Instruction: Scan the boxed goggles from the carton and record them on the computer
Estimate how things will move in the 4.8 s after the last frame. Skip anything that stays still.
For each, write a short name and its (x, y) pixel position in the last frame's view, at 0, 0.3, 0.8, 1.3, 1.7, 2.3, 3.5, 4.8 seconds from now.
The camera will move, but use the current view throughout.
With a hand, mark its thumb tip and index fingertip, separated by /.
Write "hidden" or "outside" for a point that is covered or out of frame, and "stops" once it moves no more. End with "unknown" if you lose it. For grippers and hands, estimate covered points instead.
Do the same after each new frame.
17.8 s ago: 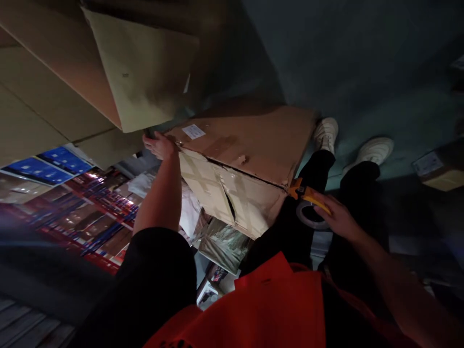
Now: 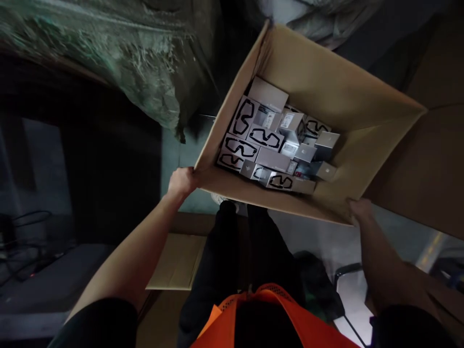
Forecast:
open carton of boxed goggles: (301, 130) (289, 132) (288, 152) (246, 170) (255, 172) (247, 167) hidden hidden
empty open cardboard carton: (178, 280) (178, 280) (165, 346) outside (143, 330) (162, 312) (143, 341) (143, 341)
left hand: (198, 172)/(193, 177) (189, 191)/(187, 189) (173, 267)/(165, 270) (168, 270)/(166, 267) (168, 274)/(171, 274) (169, 274)/(170, 274) outside outside

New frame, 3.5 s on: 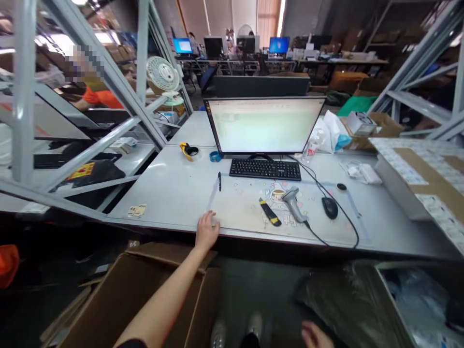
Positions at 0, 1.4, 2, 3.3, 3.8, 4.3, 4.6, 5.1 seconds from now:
left hand: (218, 223)/(217, 214) (219, 210)/(210, 204) stops

